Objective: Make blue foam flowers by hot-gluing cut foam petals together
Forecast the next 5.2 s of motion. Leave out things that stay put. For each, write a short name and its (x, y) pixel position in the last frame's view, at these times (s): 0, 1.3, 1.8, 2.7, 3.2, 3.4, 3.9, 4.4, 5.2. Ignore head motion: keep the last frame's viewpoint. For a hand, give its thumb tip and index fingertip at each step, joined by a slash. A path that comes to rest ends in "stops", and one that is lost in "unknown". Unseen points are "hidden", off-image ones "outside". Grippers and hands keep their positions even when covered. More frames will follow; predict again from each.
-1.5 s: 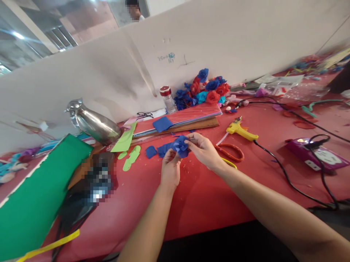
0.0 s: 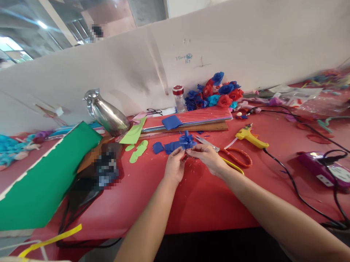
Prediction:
blue foam flower: (187, 140) (187, 144) (186, 144) (186, 141) (186, 146) (191, 148) (191, 150) (192, 152) (197, 157)
left hand: (187, 148)/(184, 149) (191, 150)/(189, 150) (194, 153)/(190, 148) (188, 149)/(186, 152) (189, 149)/(189, 148) (193, 153)/(192, 153) (193, 155)/(192, 156) (194, 158)/(193, 159) (199, 163)/(192, 166)
right hand: (186, 151)/(189, 155) (185, 154)/(186, 156) (188, 155)/(188, 155) (186, 152)/(189, 154) (186, 152)/(189, 152) (194, 140)/(194, 146) (195, 143)/(198, 147) (196, 141)/(197, 148) (196, 141)/(198, 152)

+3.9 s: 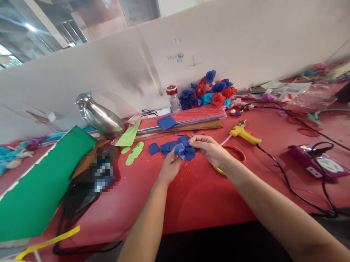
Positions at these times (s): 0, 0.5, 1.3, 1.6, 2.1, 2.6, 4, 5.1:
blue foam flower: (185, 149) (186, 152) (190, 156) (192, 158) (183, 149) (179, 146) (179, 141) (179, 140)
left hand: (187, 155)/(187, 155) (188, 157)/(188, 158) (193, 162)/(187, 165) (193, 163)/(189, 166) (187, 157)/(185, 155) (184, 150)/(182, 146) (181, 148)/(180, 148) (182, 148)/(181, 148)
right hand: (188, 143)/(192, 146) (189, 140)/(191, 148) (188, 140)/(192, 151) (187, 146)/(192, 151) (193, 136)/(193, 142) (186, 143)/(192, 151) (185, 152)/(184, 152) (182, 152)/(183, 154)

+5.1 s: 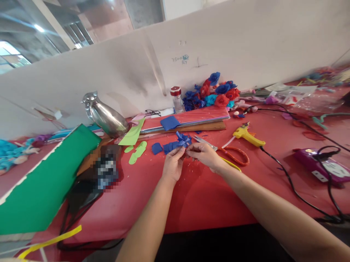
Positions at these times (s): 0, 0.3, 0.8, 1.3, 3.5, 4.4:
right hand: (185, 152)/(186, 154) (186, 153)/(185, 155) (195, 153)/(192, 155) (244, 137)/(244, 136) (248, 137)/(251, 136) (183, 146)/(182, 149)

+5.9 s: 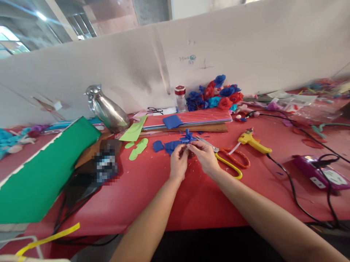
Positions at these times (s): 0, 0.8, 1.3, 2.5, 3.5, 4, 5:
blue foam flower: (188, 138) (192, 140) (187, 146) stops
left hand: (191, 146)/(191, 147) (195, 153)/(198, 153) (188, 150)/(189, 148) (189, 150)/(189, 149) (181, 151)/(187, 152) (184, 151)/(190, 154) (185, 151)/(190, 157)
right hand: (188, 145)/(187, 146) (191, 146)/(192, 149) (186, 151)/(185, 150) (186, 151)/(184, 151) (192, 146)/(190, 146) (195, 146)/(194, 149) (193, 147)/(192, 150)

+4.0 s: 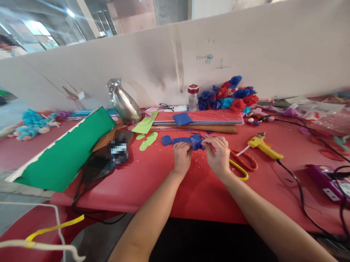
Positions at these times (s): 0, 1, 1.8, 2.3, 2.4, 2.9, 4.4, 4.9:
blue foam flower: (197, 142) (196, 142) (193, 141) (193, 141) (194, 141) (195, 143) (191, 141) (185, 136)
left hand: (192, 147)/(197, 150) (192, 147)/(196, 153) (194, 143)/(194, 145) (197, 144)/(195, 145) (197, 145)/(196, 145) (197, 144)/(197, 146) (191, 145)/(192, 149) (187, 139)/(188, 143)
right hand: (203, 142)/(201, 146) (201, 143)/(199, 147) (201, 145)/(199, 144) (196, 147)/(195, 149) (197, 147)/(195, 148) (199, 148)/(195, 149) (198, 146)/(200, 151) (200, 152)/(200, 158)

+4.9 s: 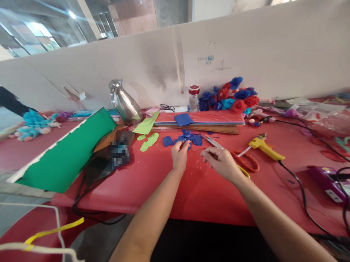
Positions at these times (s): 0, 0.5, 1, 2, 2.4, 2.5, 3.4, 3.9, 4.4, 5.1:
blue foam flower: (186, 137) (183, 135) (183, 135) (187, 133) (190, 134) (190, 134) (192, 134) (192, 134) (185, 133) (162, 128)
yellow hot glue gun: (264, 146) (264, 146) (259, 143) (228, 134) (213, 143) (211, 144) (212, 144) (212, 144) (234, 137) (261, 150)
left hand: (188, 140)/(189, 144) (188, 138)/(189, 142) (188, 140)/(187, 141) (191, 140)/(188, 142) (192, 141)/(189, 143) (193, 141)/(189, 144) (194, 142)/(190, 144) (194, 142)/(191, 144) (188, 140)/(185, 141) (168, 134)/(166, 136)
right hand: (201, 153)/(201, 159) (261, 149)/(262, 146) (263, 151)/(263, 147) (218, 142)/(219, 148) (207, 151)/(208, 152) (206, 152)/(207, 152) (206, 151)/(205, 148) (206, 151)/(206, 149) (227, 144)/(228, 149) (200, 149)/(198, 146)

